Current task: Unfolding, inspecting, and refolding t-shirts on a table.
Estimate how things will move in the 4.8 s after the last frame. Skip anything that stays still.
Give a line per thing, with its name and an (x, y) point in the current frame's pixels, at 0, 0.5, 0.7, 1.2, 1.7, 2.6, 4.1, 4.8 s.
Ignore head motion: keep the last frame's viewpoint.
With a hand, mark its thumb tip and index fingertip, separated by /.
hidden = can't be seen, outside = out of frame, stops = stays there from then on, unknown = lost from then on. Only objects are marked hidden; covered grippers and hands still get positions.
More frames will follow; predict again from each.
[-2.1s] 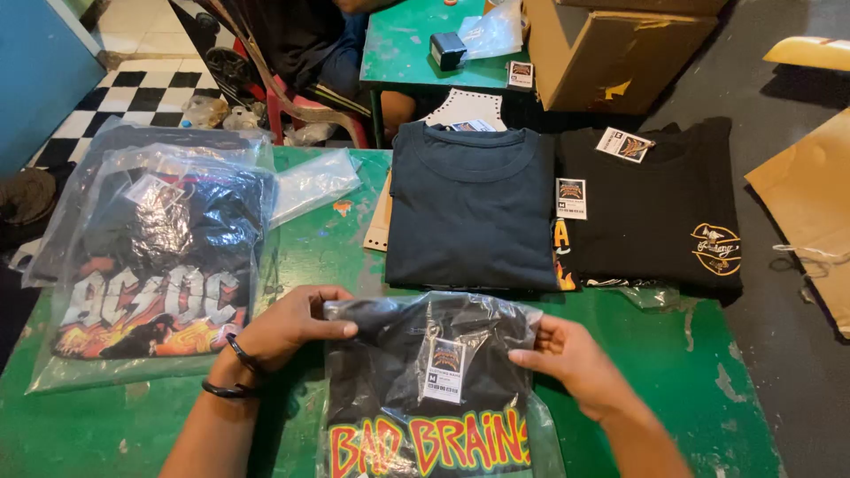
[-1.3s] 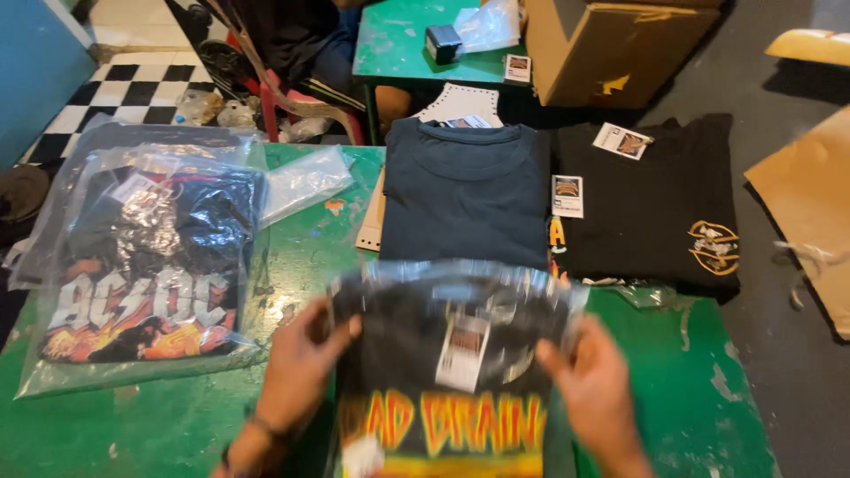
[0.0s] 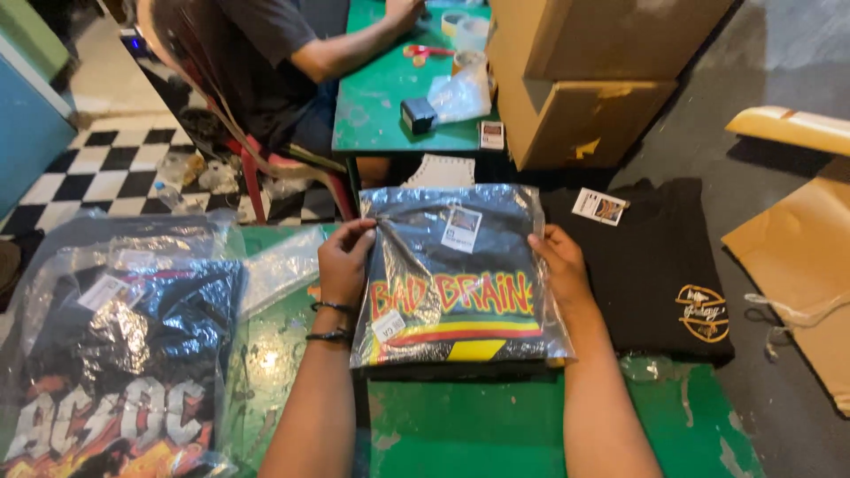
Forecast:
black t-shirt with gold logo: (640, 268) (640, 268) (640, 268) (640, 268) (635, 255) (636, 250) (631, 248) (616, 250)
left hand: (372, 235)/(372, 224) (382, 245)/(377, 217) (448, 259)/(431, 222) (500, 305)/(493, 255) (639, 343)/(647, 313) (637, 316)/(636, 292) (644, 292)/(624, 266) (598, 295)/(596, 285)
right hand: (529, 239)/(530, 235) (518, 246)/(537, 221) (532, 261)/(560, 222) (619, 333)/(631, 306) (696, 334)/(725, 319) (702, 336)/(728, 296) (668, 332)/(675, 311) (695, 331)/(705, 301)

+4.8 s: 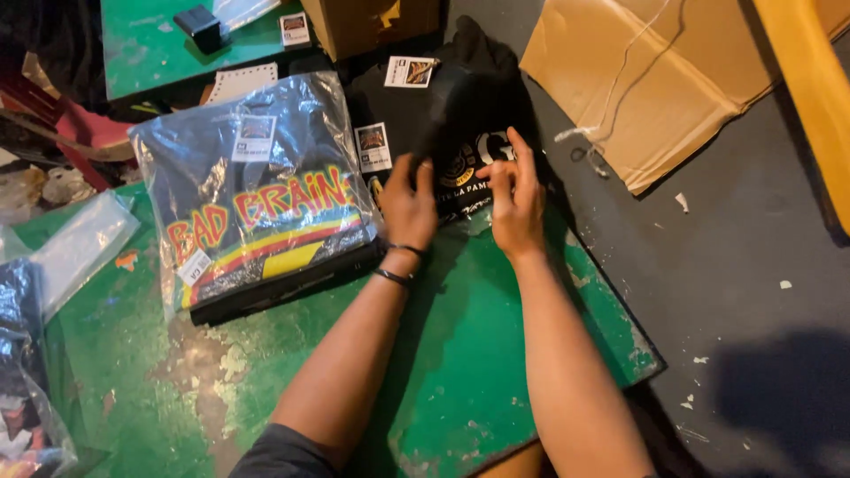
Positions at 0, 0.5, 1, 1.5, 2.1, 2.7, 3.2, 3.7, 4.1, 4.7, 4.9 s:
black t-shirt with gold logo: (438, 113) (460, 118) (441, 104) (438, 95) (434, 94) (442, 96) (442, 98) (442, 110) (438, 114) (451, 148) (451, 148)
large clear plastic bag: (471, 223) (471, 223) (482, 189) (477, 172) (471, 185) (475, 198) (487, 220) (504, 270) (516, 304) (483, 385) (475, 359)
loose white hang tag: hidden hidden hidden hidden hidden hidden hidden (458, 265) (472, 302) (426, 323) (409, 331)
left hand: (424, 163)/(423, 154) (454, 193)/(458, 170) (428, 160)/(425, 139) (426, 166)/(421, 141) (417, 151)/(409, 135) (419, 149)/(410, 134) (420, 158)/(411, 137) (434, 175)/(430, 148) (440, 169)/(432, 154) (516, 361)/(496, 324) (445, 462)/(458, 371)
right hand: (497, 163)/(507, 132) (487, 218)/(504, 209) (499, 215)/(506, 214) (467, 196)/(462, 181) (484, 205)/(486, 196) (490, 205)/(495, 200) (522, 263)/(525, 261) (531, 333)/(540, 346) (563, 393)/(578, 415) outside/(413, 463) outside

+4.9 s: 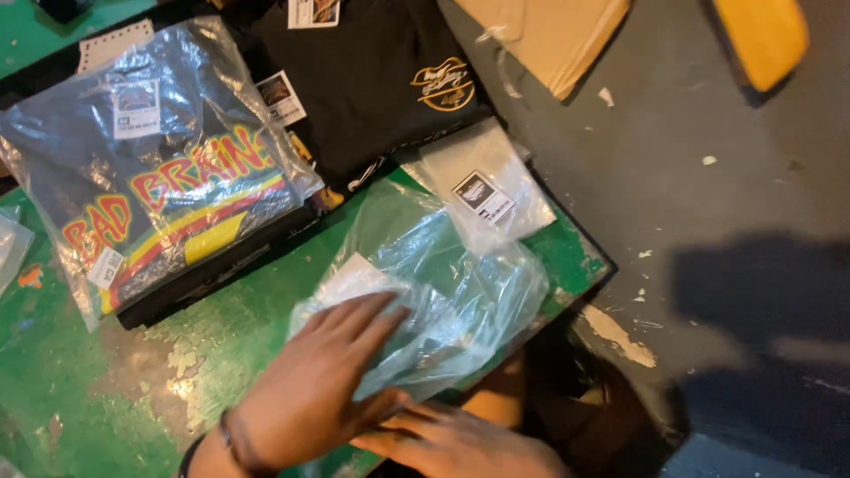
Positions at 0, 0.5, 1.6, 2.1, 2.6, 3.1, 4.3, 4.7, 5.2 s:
large clear plastic bag: (425, 295) (375, 337) (275, 448) outside outside (290, 457) outside (26, 456) (164, 376)
loose white hang tag: (352, 281) (314, 296) (210, 392) (244, 431) (260, 418) (287, 399) outside outside (130, 463)
left hand: (411, 397)/(409, 309) (314, 461)/(300, 382) outside outside outside (278, 454)/(229, 419) outside outside/(76, 471) (124, 397)/(138, 358)
right hand: outside/(350, 435) (470, 312)/(480, 267) (349, 461)/(318, 398) (333, 383)/(302, 326) (355, 347)/(355, 324) (333, 383)/(339, 363) outside outside/(235, 447) (243, 350)/(248, 311)

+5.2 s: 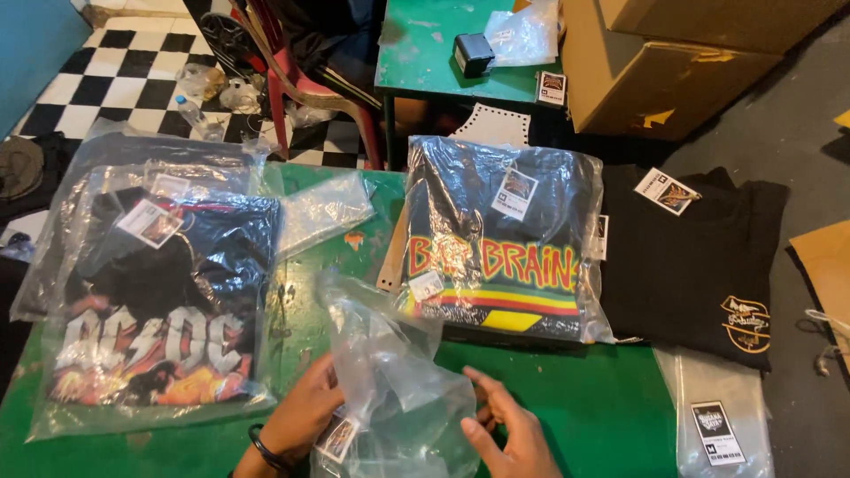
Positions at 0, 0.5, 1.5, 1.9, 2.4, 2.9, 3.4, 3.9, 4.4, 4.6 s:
large clear plastic bag: (392, 385) (416, 364) (421, 390) (427, 373) (427, 372) (419, 375) (409, 420) (455, 476) outside outside
loose white hang tag: (337, 436) (345, 397) (348, 406) (348, 398) (349, 398) (347, 395) (348, 397) (396, 420) (407, 453) (401, 438)
left hand: (366, 384)/(373, 350) (349, 361)/(350, 347) (363, 363)/(360, 350) (357, 358)/(354, 352) (355, 356)/(353, 349) (353, 350)/(350, 344) (346, 361)/(336, 324) outside/(321, 441) (360, 472)/(352, 421) (330, 428)/(364, 379)

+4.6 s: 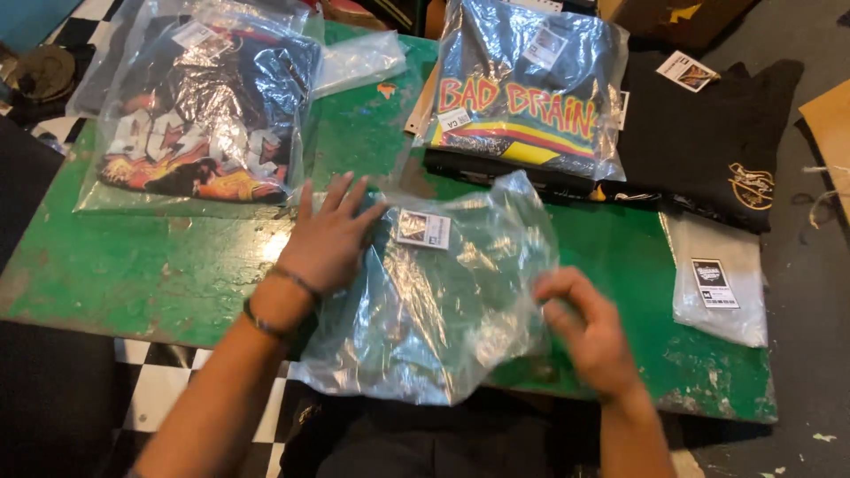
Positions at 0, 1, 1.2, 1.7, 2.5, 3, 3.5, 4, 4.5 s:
large clear plastic bag: (428, 292) (413, 255) (409, 250) (418, 252) (434, 254) (422, 270) (449, 274) (450, 270) (440, 271)
loose white hang tag: (422, 228) (504, 214) (641, 150) (636, 156) stops
left hand: (353, 241)/(387, 203) (409, 214)/(420, 188) (401, 208)/(412, 187) (414, 211)/(421, 179) (400, 225)/(399, 171) (333, 334)/(322, 323) (353, 259)/(356, 231) (376, 221)/(381, 187) (326, 284)/(305, 288)
right hand: (546, 305)/(539, 304) (526, 233)/(531, 199) (625, 181)/(663, 162) (544, 215)/(537, 214) (522, 345)/(522, 334) (519, 335)/(518, 331) (458, 389)/(467, 381) (351, 430)/(333, 385) (445, 375)/(456, 309)

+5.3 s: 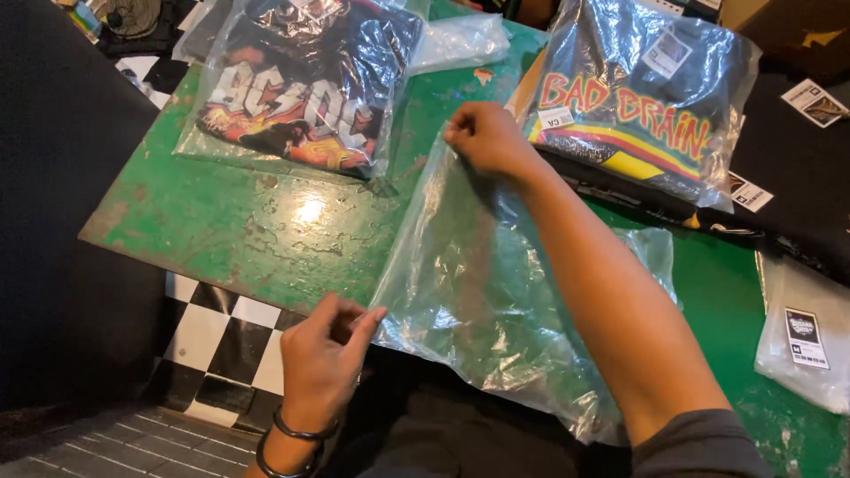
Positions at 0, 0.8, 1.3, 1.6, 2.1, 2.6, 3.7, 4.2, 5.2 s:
left hand: (383, 313)/(366, 322) (438, 286)/(423, 239) (503, 218)/(503, 175) (505, 214)/(504, 171) (522, 227)/(506, 170) (519, 216)/(506, 161) (539, 245)/(549, 192) stops
right hand: (445, 136)/(450, 140) (560, 192)/(553, 160) (618, 261)/(636, 228) (618, 240)/(621, 238) (635, 247)/(641, 231) (640, 254)/(631, 242) (617, 280)/(611, 256) (590, 425)/(577, 368) (604, 431)/(605, 422)

